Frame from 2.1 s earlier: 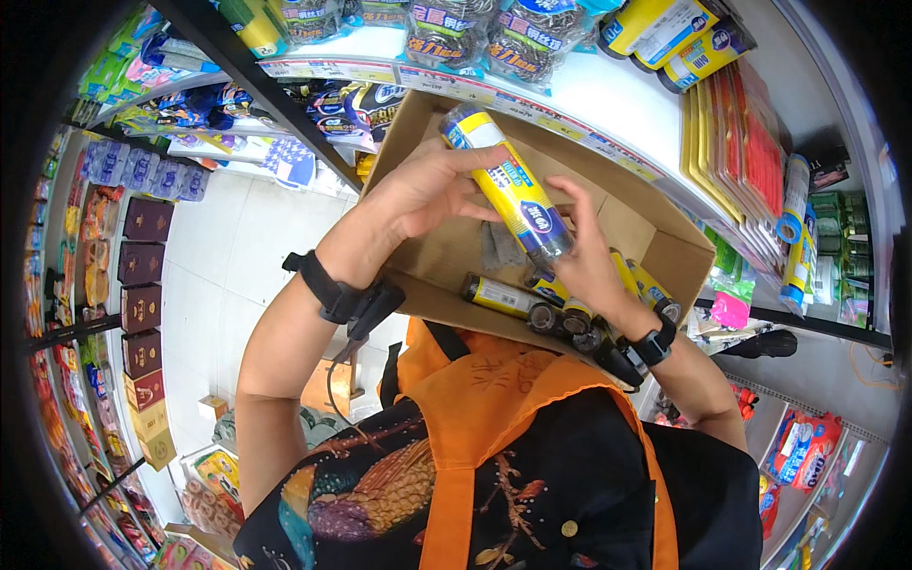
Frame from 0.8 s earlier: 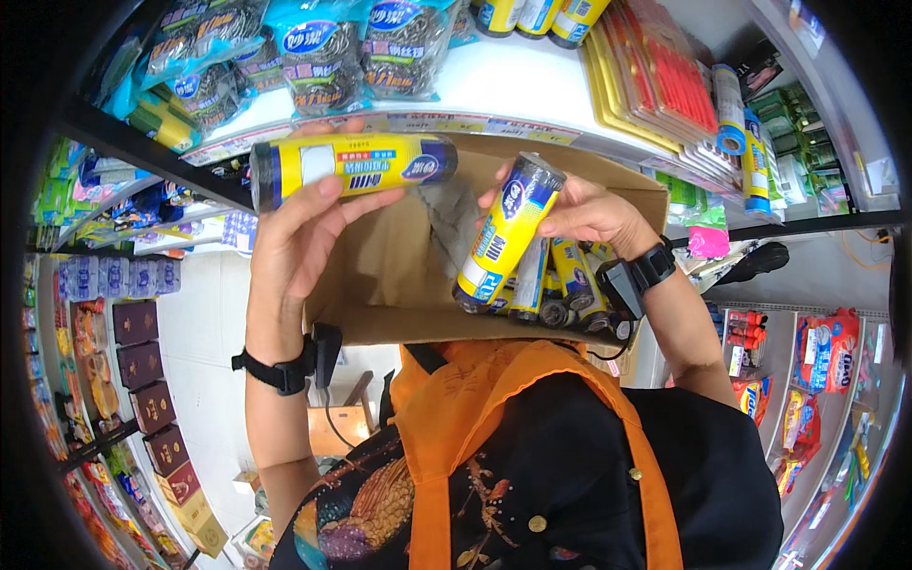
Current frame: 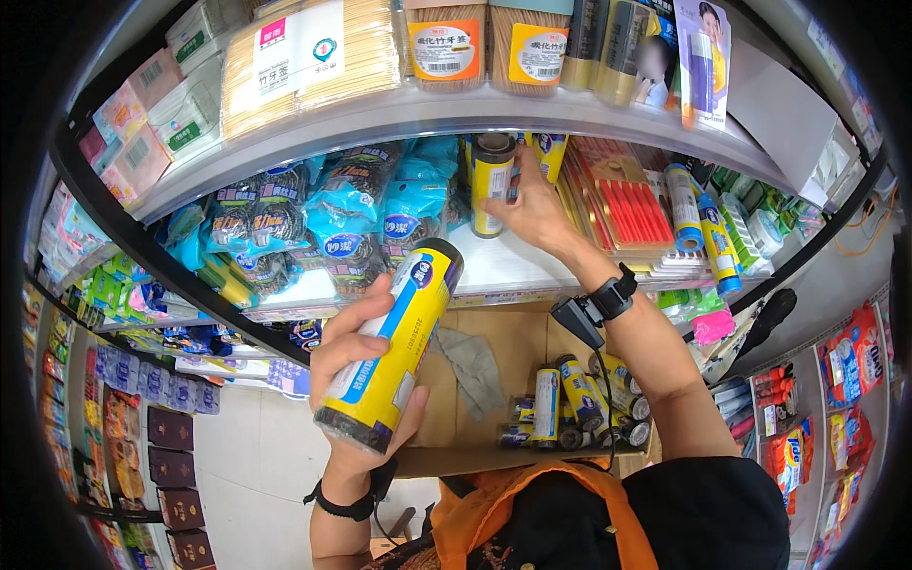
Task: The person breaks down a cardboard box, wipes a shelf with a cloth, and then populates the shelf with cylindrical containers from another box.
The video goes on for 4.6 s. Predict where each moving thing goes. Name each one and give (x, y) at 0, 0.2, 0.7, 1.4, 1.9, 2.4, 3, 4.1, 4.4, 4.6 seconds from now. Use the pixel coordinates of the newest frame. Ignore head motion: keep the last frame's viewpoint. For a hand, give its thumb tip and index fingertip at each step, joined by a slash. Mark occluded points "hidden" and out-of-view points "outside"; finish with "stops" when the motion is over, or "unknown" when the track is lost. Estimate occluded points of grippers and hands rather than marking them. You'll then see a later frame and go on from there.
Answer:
yellow-labelled black bag roll: (390, 345) (402, 341) (449, 298) (526, 190) (522, 159) stops
yellow-labelled black bag roll: (492, 182) (481, 183) (458, 186) stops
yellow-labelled black bag roll: (546, 406) (546, 406) (546, 406) (546, 406) (546, 406) (546, 406) (537, 402) (521, 204) (531, 187) (520, 180)
yellow-labelled black bag roll: (579, 392) (579, 392) (579, 392) (579, 392) (579, 392) (582, 400) (570, 392) (576, 183) (552, 158) (549, 164)
left hand: (429, 383)/(382, 348) (443, 380)/(393, 347) (479, 342)/(481, 323) (453, 308)/(454, 261) (451, 277)/(470, 249) (505, 357)/(513, 347) (550, 411)/(535, 400) (537, 249)/(511, 203) (541, 226)/(512, 198) (527, 230)/(503, 225)
right hand: (482, 202)/(507, 157) (466, 215)/(498, 182) (488, 234)/(508, 210) (510, 203)/(537, 175) (500, 221)/(519, 213) (564, 377)/(553, 356) (566, 392)/(560, 379) (590, 157)/(558, 163) (566, 166)/(556, 158) (537, 218)/(561, 183)

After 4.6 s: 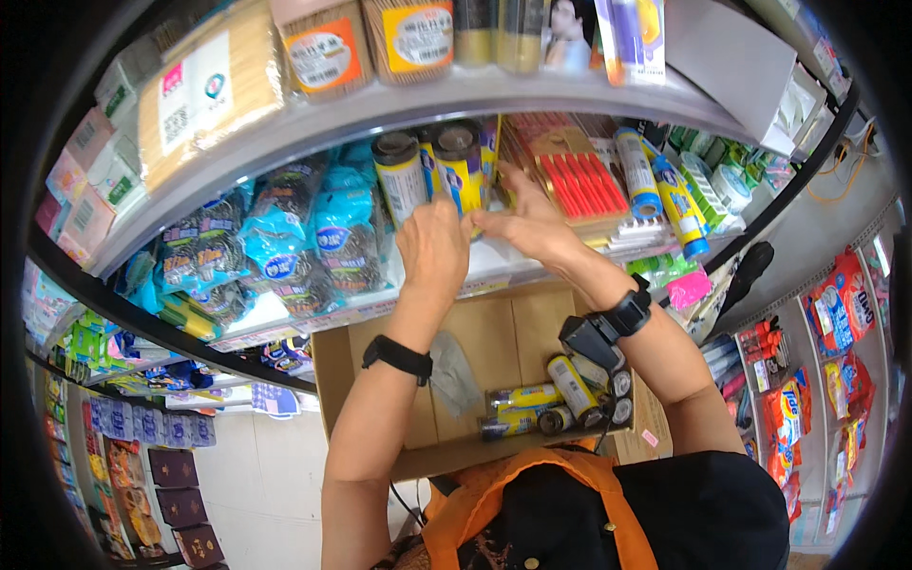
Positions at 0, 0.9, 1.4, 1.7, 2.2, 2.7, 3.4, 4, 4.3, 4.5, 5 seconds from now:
yellow-labelled black bag roll: (459, 168) (466, 139) stops
yellow-labelled black bag roll: (574, 390) (574, 390) (593, 371) (597, 360) (398, 208) (390, 215) (377, 210) (407, 258) (406, 277) (399, 266) (384, 230)
yellow-labelled black bag roll: (590, 354) (587, 352) (595, 338) (593, 310) (451, 201) (433, 195) (410, 188) (427, 219) stops
yellow-labelled black bag roll: (522, 398) (522, 398) (522, 398) (522, 398) (522, 398) (522, 398) (522, 398) (522, 398) (513, 379) (509, 386) (517, 401)
left hand: (473, 218)/(448, 216) (517, 340)/(502, 345) (559, 389)/(562, 348) (557, 366)/(554, 314) (423, 246)/(379, 206) (412, 254)/(365, 228) (405, 228)/(349, 216) (412, 214)/(360, 229) (413, 229)/(362, 254) (411, 246)/(359, 274) (483, 366)/(453, 378)
right hand: (482, 205)/(505, 164) (598, 397)/(579, 346) (608, 365)/(596, 329) (613, 337)/(596, 286) (426, 207)/(456, 167) (431, 238)/(457, 231) (419, 252)/(445, 224) (553, 359)/(547, 343) (542, 399)/(525, 366) (541, 413)/(525, 402) (527, 418)/(528, 407)

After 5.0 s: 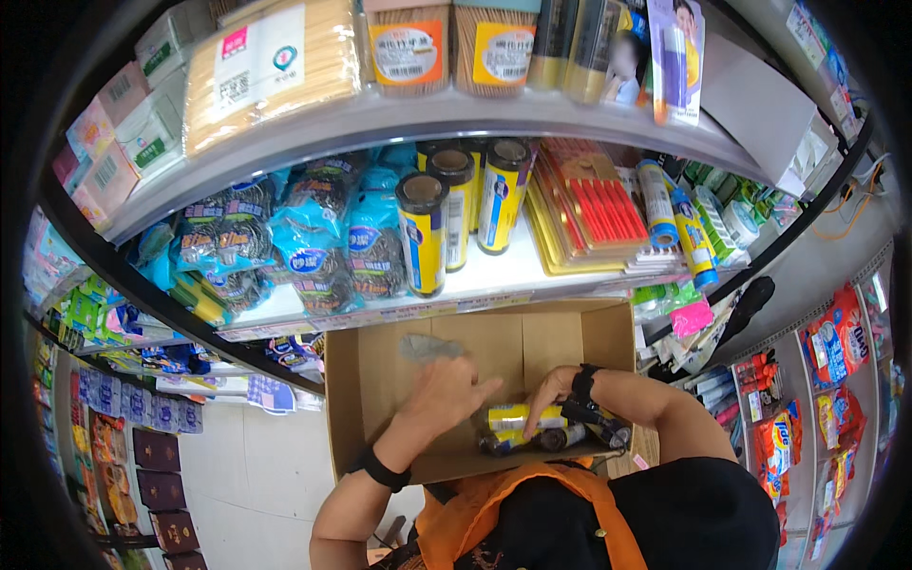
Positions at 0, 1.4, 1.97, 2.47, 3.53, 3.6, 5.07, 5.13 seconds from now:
yellow-labelled black bag roll: (522, 416) (516, 229) (506, 226) stops
yellow-labelled black bag roll: (602, 422) (602, 422) (602, 422) (600, 419) (556, 193) (549, 190) (530, 176) (530, 176)
yellow-labelled black bag roll: (561, 437) (561, 437) (561, 437) (561, 437) (523, 395) (517, 396) (579, 245) (579, 241)
left hand: (494, 378)/(462, 389) (479, 230)/(470, 166) (449, 258)/(457, 186) (543, 401)/(540, 381) (489, 415)/(486, 392) (478, 418)/(476, 389) (520, 328)/(521, 293) (517, 315)/(511, 287)
right hand: (527, 434)/(527, 423) (492, 252)/(516, 200) (496, 280)/(522, 215) (589, 419)/(593, 405) (532, 217)/(561, 197) (526, 213)/(555, 196) (552, 291)/(561, 262) (558, 263)/(574, 235)

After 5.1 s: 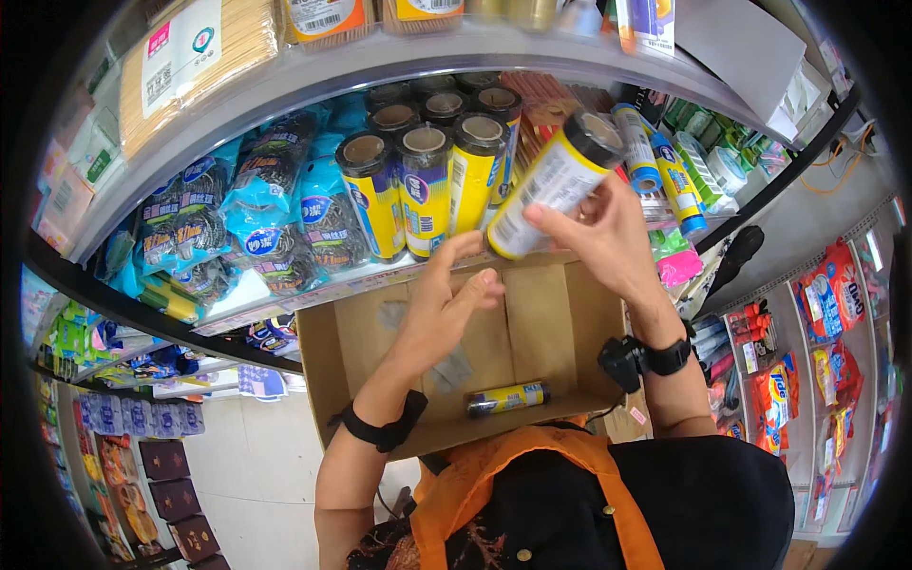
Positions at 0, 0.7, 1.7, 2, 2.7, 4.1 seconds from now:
yellow-labelled black bag roll: (373, 197) (373, 197) (373, 197) (373, 197) (373, 197) (375, 177)
yellow-labelled black bag roll: (554, 187) (528, 170) (526, 173) (526, 173) (530, 172) (551, 166)
yellow-labelled black bag roll: (507, 399) (507, 399) (516, 398) (463, 372) (260, 236) (296, 134)
left hand: (491, 271)/(483, 241) (472, 259)/(470, 248) (494, 421)/(495, 394) (457, 437)/(457, 390) (283, 259)/(259, 167) (380, 243)/(354, 223)
right hand: (531, 212)/(548, 181) (517, 214)/(541, 166) (528, 405)/(526, 397) (604, 273)/(595, 295) (554, 163)/(566, 127) (526, 185)/(544, 143)

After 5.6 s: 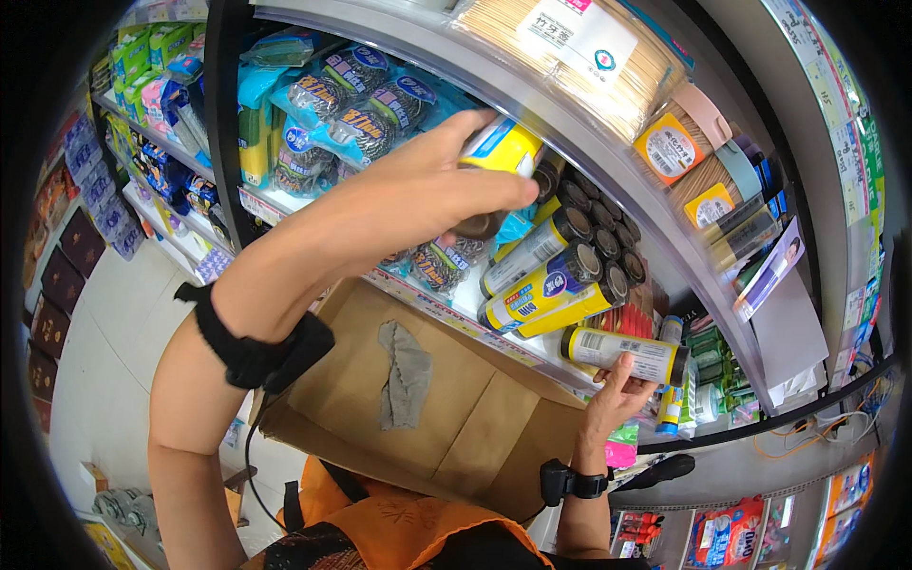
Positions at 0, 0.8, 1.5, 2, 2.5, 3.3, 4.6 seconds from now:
yellow-labelled black bag roll: (623, 353) (622, 365) (588, 386) (451, 248) (497, 152) (481, 97) (449, 283)
left hand: (537, 192)/(514, 148) (531, 165)/(534, 157) (573, 235)/(534, 164) (452, 366)/(413, 237) (520, 189)/(494, 131) (463, 132)/(443, 103) (500, 356)/(496, 309)
right hand: (627, 356)/(641, 351) (648, 367)/(636, 363) (631, 375)/(605, 366) (614, 295)/(617, 257) (657, 282)/(660, 271) (658, 300)/(661, 280) (537, 399)/(552, 356)

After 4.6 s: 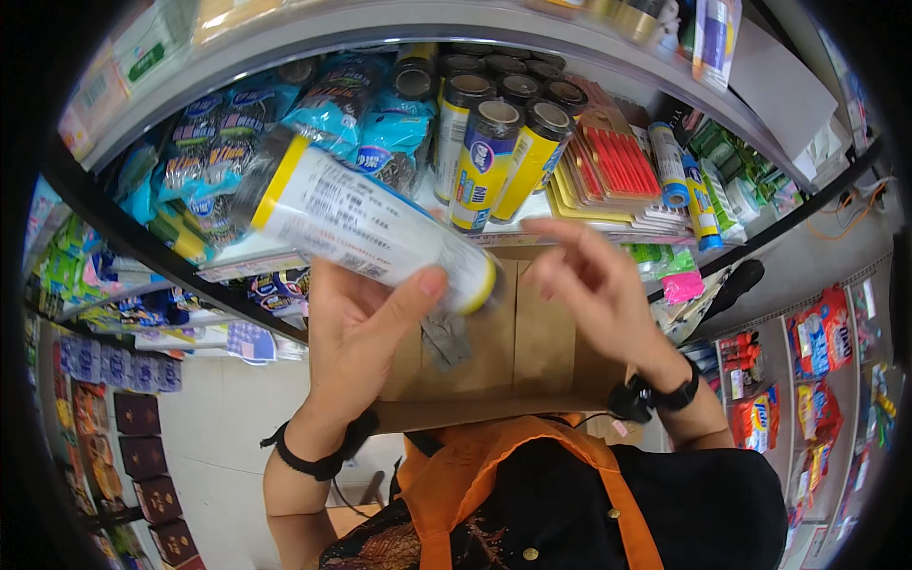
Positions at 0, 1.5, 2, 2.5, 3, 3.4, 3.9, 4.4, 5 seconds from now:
yellow-labelled black bag roll: (370, 225) (379, 172) (393, 170) (377, 172) (407, 158) stops
yellow-labelled blue bag roll: (668, 164) (668, 164) (668, 164) (652, 150) (627, 187) (539, 163) (558, 160) (558, 160) (526, 160)
yellow-labelled blue bag roll: (701, 204) (701, 204) (701, 204) (701, 204) (701, 204) (701, 204) (699, 199) (602, 184) (566, 174)
left hand: (442, 266)/(428, 220) (412, 199)/(339, 127) (405, 229)/(351, 144) (397, 231)/(335, 156) (461, 243)/(442, 215) (522, 235)/(517, 209) (549, 253)/(542, 228) (524, 251)/(525, 226) (523, 232)/(520, 214)
right hand: (537, 282)/(532, 228) (460, 217)/(512, 161) (514, 215)/(549, 165) (635, 160)/(671, 151) (594, 220)/(617, 182) (517, 212)/(535, 181) (682, 206)/(708, 208) (564, 208)/(601, 181) (541, 194)/(576, 166)

